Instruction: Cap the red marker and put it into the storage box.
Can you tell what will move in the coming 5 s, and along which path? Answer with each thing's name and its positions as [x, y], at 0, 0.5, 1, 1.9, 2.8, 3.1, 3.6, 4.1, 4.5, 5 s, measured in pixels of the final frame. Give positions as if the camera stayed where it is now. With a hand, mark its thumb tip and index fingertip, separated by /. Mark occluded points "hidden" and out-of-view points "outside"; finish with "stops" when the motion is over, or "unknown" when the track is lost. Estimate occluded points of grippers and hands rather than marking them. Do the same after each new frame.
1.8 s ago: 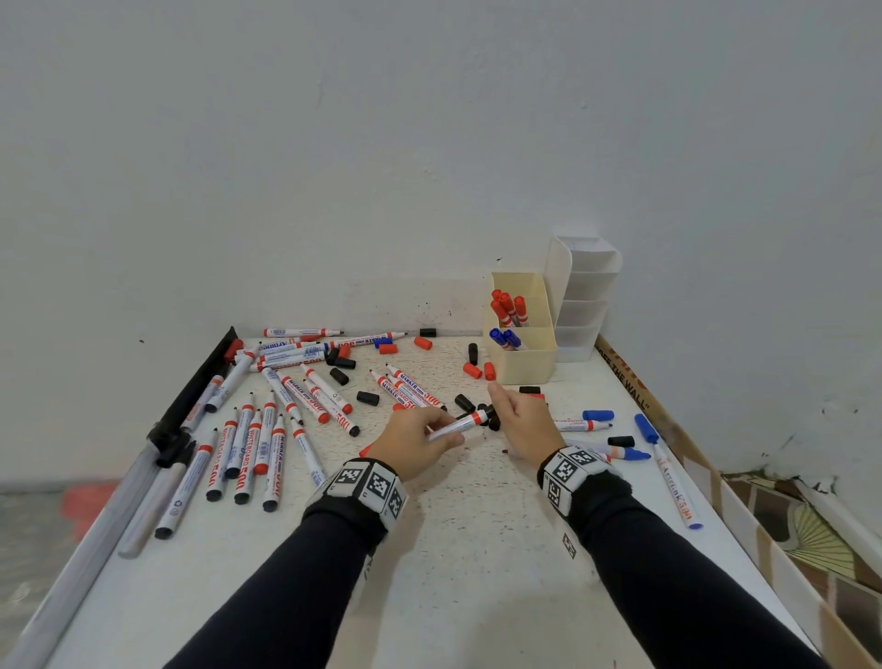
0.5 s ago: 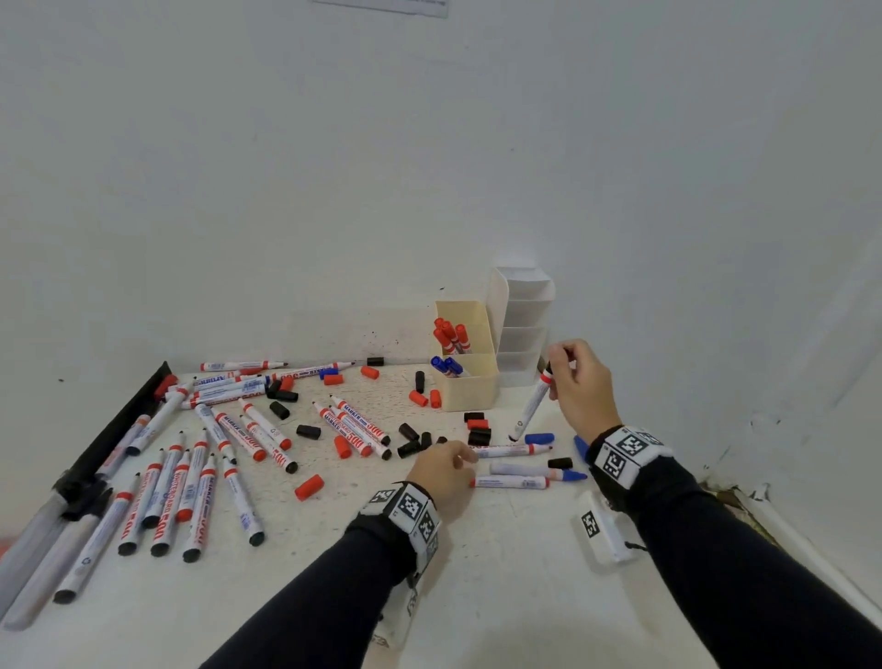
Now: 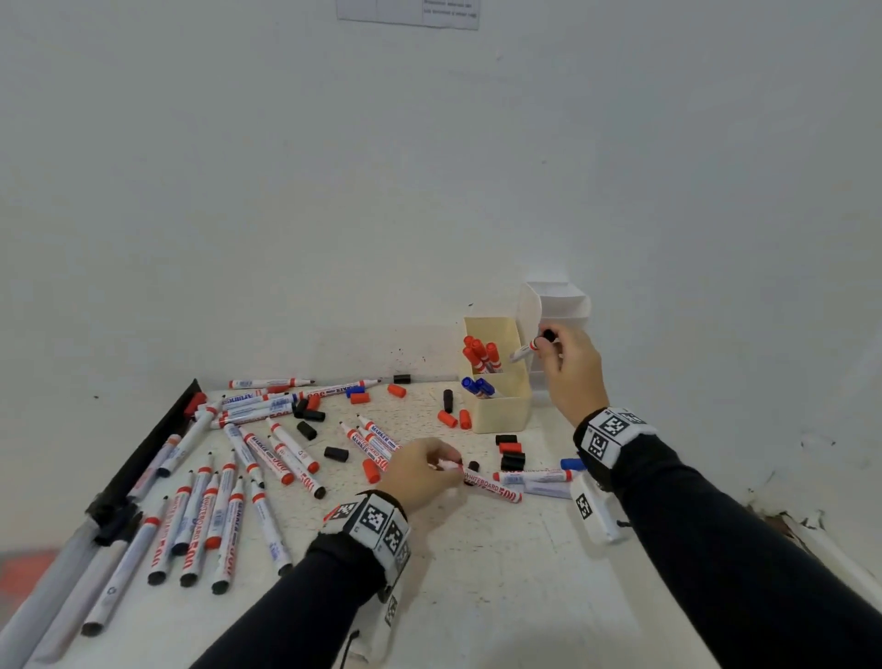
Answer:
black whiteboard marker: [532, 346] [507, 327] [479, 331] [471, 332] stops
red whiteboard marker: [482, 483] [387, 456] [342, 415] [328, 465] [384, 489] [388, 493] [391, 512] [585, 402] [571, 367] [513, 346]
red marker cap: [334, 514] [334, 514] [334, 514] [353, 491] [411, 475] [408, 479] [423, 479] [618, 362] [605, 340] [520, 335]
blue marker: [549, 490] [549, 490] [549, 490] [549, 490] [549, 490] [549, 490] [549, 490] [549, 490] [566, 500] [445, 445]
left hand: [460, 465]/[461, 454] [385, 404]/[383, 388] [350, 419]/[345, 387] [325, 467]/[327, 445] [386, 490]/[391, 475] [389, 481]/[396, 509] [412, 482]/[422, 506] [555, 504]/[570, 485] [531, 505]/[533, 490] [454, 478]/[450, 457]
right hand: [543, 339]/[540, 327] [512, 316]/[510, 304] [482, 313]/[475, 325] [346, 496]/[342, 492] [405, 443]/[414, 487] [400, 446]/[398, 481] [412, 451]/[424, 483] [610, 361]/[602, 364] [600, 340]/[594, 333] [514, 338]/[511, 333]

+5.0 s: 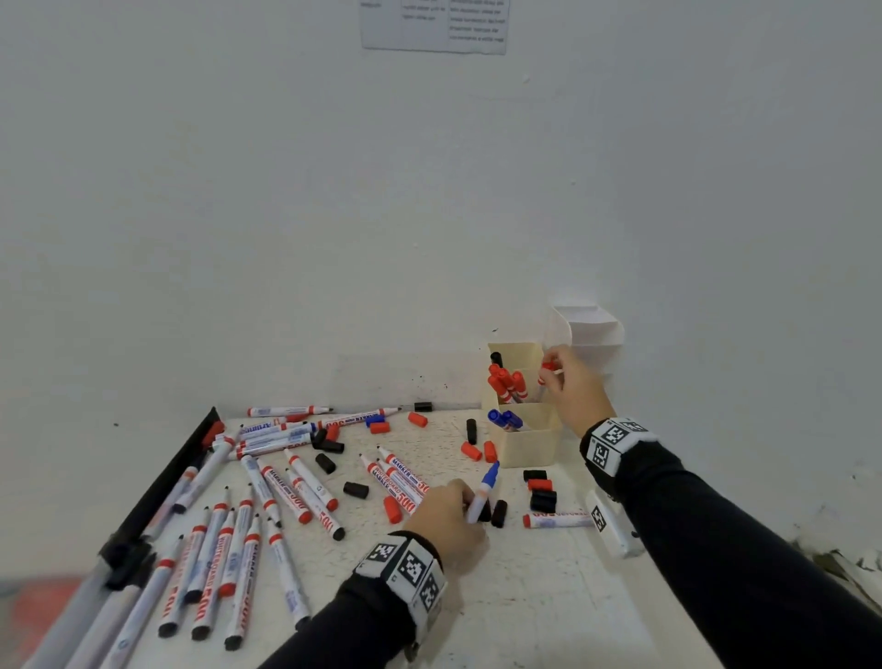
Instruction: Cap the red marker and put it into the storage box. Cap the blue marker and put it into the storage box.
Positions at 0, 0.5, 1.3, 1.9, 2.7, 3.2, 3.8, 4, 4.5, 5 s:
red whiteboard marker: [542, 375] [553, 391] stops
red marker cap: [550, 364] [560, 381] stops
blue marker: [480, 498] [477, 501] [484, 508] [495, 505] [577, 489] [670, 397] [613, 333] [605, 327] [580, 338] [580, 338]
blue marker cap: [666, 519] [666, 519] [626, 457] [551, 472] [616, 462] [713, 381] [644, 318] [629, 313] [587, 335] [587, 335]
blue marker cap: [610, 503] [610, 503] [610, 503] [610, 503] [610, 503] [610, 503] [584, 480] [568, 478] [537, 484] [497, 513]
left hand: [482, 520]/[477, 496] [482, 515]/[476, 501] [481, 510]/[482, 504] [490, 505]/[497, 496] [574, 502]/[571, 472] [606, 525]/[624, 503] [570, 479]/[581, 471] [561, 472]/[570, 441] [548, 495]/[541, 467] [509, 502]/[495, 492]
right hand: [544, 369]/[541, 363] [628, 433]/[627, 438] [610, 470]/[612, 453] [560, 466]/[540, 463] [614, 438]/[619, 465] [719, 376]/[711, 369] [648, 317]/[645, 305] [632, 309]/[628, 298] [627, 366]/[622, 360] [682, 572]/[685, 552]

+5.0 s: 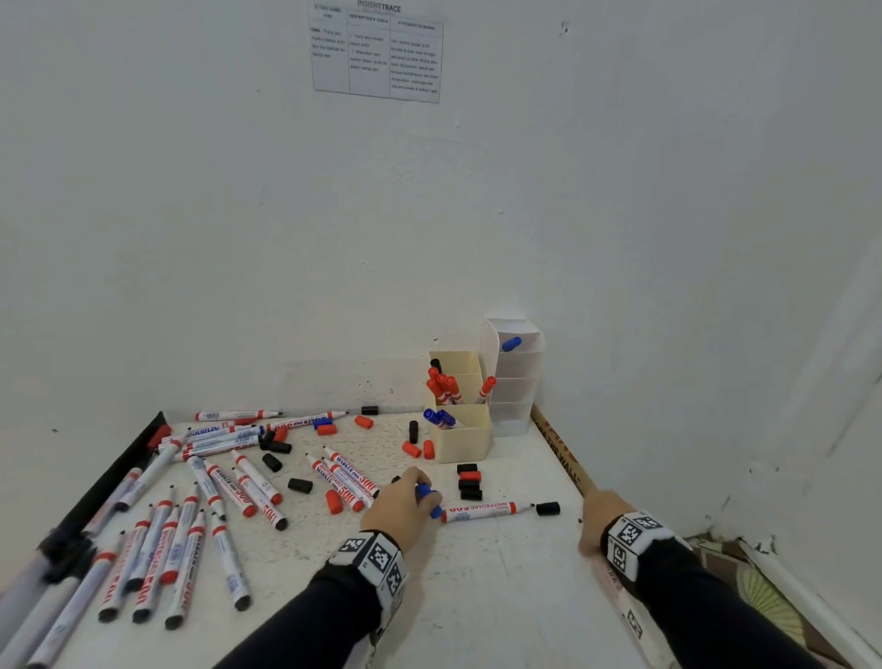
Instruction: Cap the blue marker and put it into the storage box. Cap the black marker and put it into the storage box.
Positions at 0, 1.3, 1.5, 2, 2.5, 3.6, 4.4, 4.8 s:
blue marker: [604, 568] [435, 527] [433, 516] [520, 429] [532, 329] [516, 347] stops
blue marker cap: [429, 501] [405, 522] [412, 509] [499, 419] [551, 323] [521, 346] stops
red whiteboard marker: [484, 510] [484, 510] [484, 510] [484, 510] [489, 504] [383, 482] [380, 512] [382, 510]
red marker cap: [470, 476] [470, 476] [470, 476] [470, 476] [470, 476] [467, 474] [416, 493] [409, 497]
left hand: [437, 489]/[426, 481] [406, 504]/[410, 516] [401, 477]/[412, 481] [480, 431]/[476, 420] [472, 513]/[474, 497] [375, 490]/[375, 488] [367, 514]/[377, 512] [386, 506]/[382, 525]
right hand: [583, 545]/[587, 528] [418, 513]/[415, 515] [413, 497]/[418, 526] [508, 422]/[503, 431] [546, 319]/[546, 316] [471, 478]/[468, 470] [411, 496]/[405, 490] [405, 466]/[413, 506]

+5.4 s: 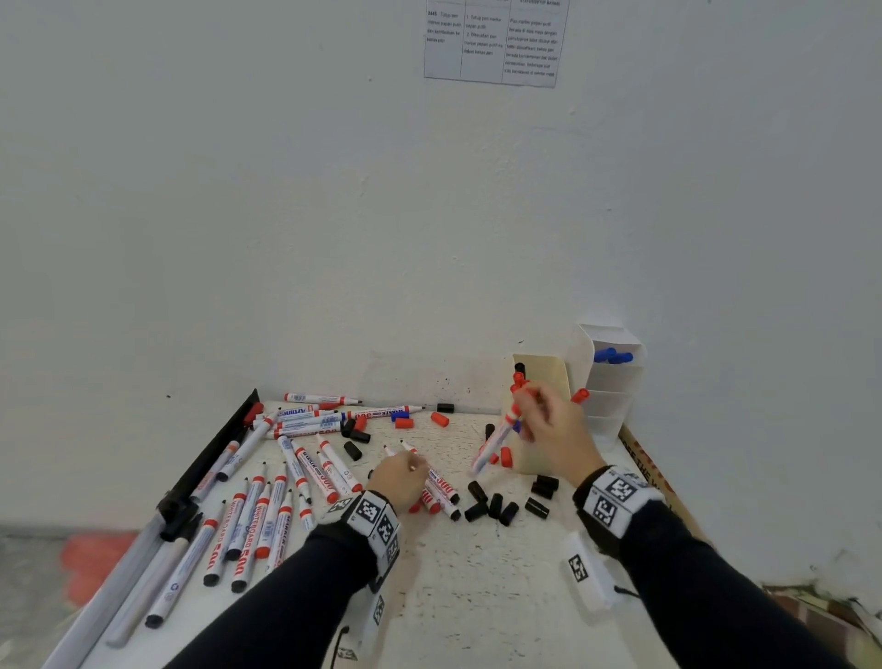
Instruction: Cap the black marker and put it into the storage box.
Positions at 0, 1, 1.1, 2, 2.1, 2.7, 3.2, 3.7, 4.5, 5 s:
red whiteboard marker: [495, 441] [535, 392] [534, 390] [536, 394] [536, 394] [536, 394] hidden hidden hidden hidden
red marker cap: [518, 407] [543, 379] [539, 378] [539, 381] [539, 381] [539, 381] hidden hidden hidden hidden
red whiteboard marker: [413, 483] [407, 455] [412, 440] [348, 491] [365, 493] [403, 503] [454, 409] [544, 384] stops
red marker cap: [415, 506] hidden hidden [402, 481] [411, 472] [420, 486] [475, 369] [562, 357] [551, 370] [551, 370]
black whiteboard marker: [306, 516] [306, 516] [306, 516] [306, 516] [306, 516] [306, 516] [306, 516] [311, 534] [359, 490] [399, 527]
left hand: [425, 455]/[425, 457] [416, 463]/[397, 447] [419, 448]/[394, 437] [346, 494]/[348, 480] [355, 500]/[358, 484] [408, 498]/[398, 531] [355, 480]/[336, 480] [338, 527]/[304, 495] [359, 488]/[361, 487] [393, 523]/[402, 512]
right hand: [516, 394]/[511, 402] [542, 388]/[543, 376] [538, 379]/[535, 374] [394, 479]/[390, 469] [400, 473]/[392, 463] [410, 454]/[421, 494] [459, 373]/[460, 374] [553, 359]/[555, 350] [469, 461]/[463, 457] [462, 502]/[463, 491]

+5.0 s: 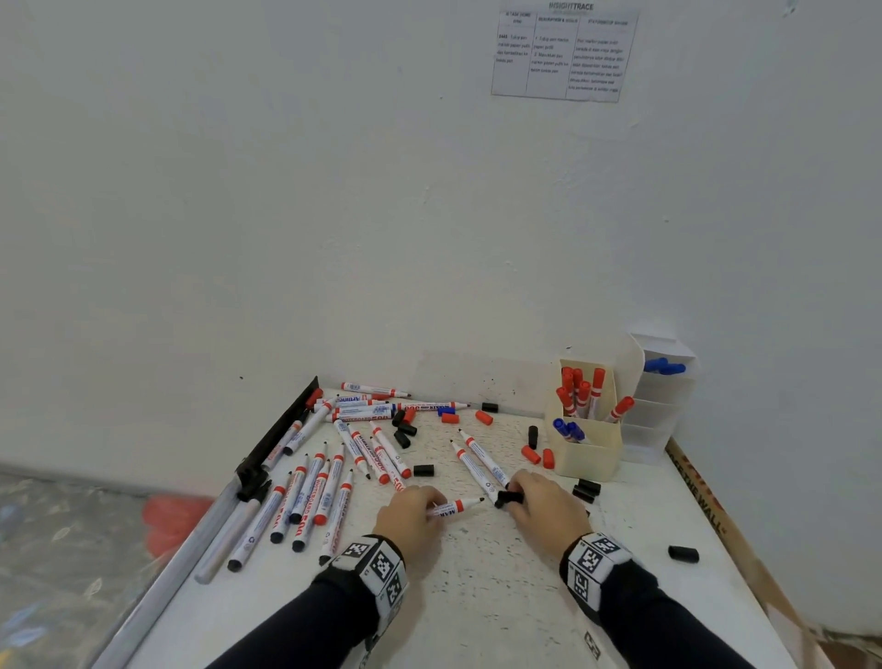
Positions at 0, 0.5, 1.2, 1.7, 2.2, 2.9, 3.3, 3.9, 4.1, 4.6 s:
black whiteboard marker: [446, 509] [465, 512] [529, 439] [594, 350] hidden hidden hidden hidden hidden hidden
black marker cap: [510, 497] [491, 499] [545, 394] [607, 334] hidden hidden hidden hidden hidden hidden
black whiteboard marker: [475, 470] [475, 470] [475, 470] [473, 461] [459, 453] [448, 471] [464, 482] [477, 481] [483, 474] [499, 473]
black marker cap: hidden hidden hidden hidden hidden [523, 473] [501, 461] [502, 464] [507, 465] [517, 443]
left hand: [439, 507]/[448, 499] [475, 511]/[470, 502] [511, 443]/[513, 456] [498, 485]/[482, 482] [469, 480]/[472, 444] [447, 469]/[447, 457] [462, 484]/[464, 473] [480, 491]/[483, 470] [479, 473]/[486, 473] [514, 433]/[505, 474]
right hand: [504, 495]/[506, 485] [486, 469]/[494, 508] [534, 389]/[530, 398] [603, 332]/[601, 322] [569, 358]/[565, 360] [510, 483]/[512, 467] [500, 472]/[494, 452] [497, 470]/[493, 454] [497, 440]/[508, 471] [508, 411]/[522, 442]

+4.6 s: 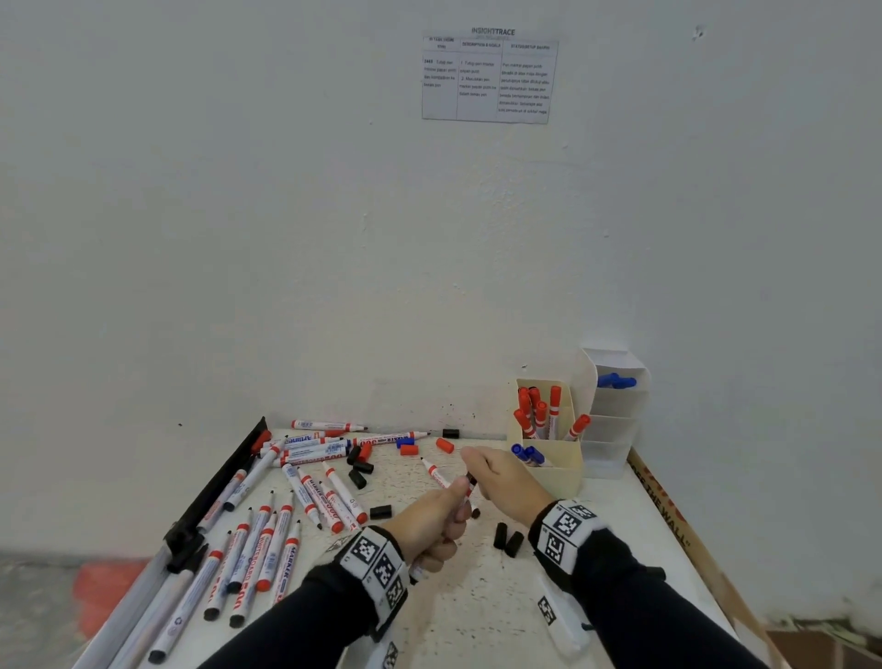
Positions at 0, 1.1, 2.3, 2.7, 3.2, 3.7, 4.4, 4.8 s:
black whiteboard marker: [448, 521] [535, 385] hidden hidden hidden hidden hidden hidden
black marker cap: [471, 479] [536, 377] hidden hidden hidden hidden hidden hidden
black whiteboard marker: [441, 481] [451, 496] [392, 557] [410, 557] [419, 551] [422, 553] [434, 569] [437, 567]
black marker cap: hidden hidden [483, 526] [484, 530] [482, 522] [467, 533] [467, 551] [458, 549]
left hand: [468, 468]/[460, 515] [466, 507]/[466, 498] [407, 537]/[402, 533] [409, 548]/[412, 541] [414, 545]/[419, 539] [416, 545]/[423, 536] [442, 581]/[438, 558] [432, 554]/[438, 583]
right hand: [461, 445]/[476, 478] [534, 376]/[535, 379] [484, 534]/[469, 529] [471, 533]/[475, 522] [477, 522]/[467, 505] [464, 525]/[455, 524] [455, 519]/[470, 561] [452, 520]/[461, 562]

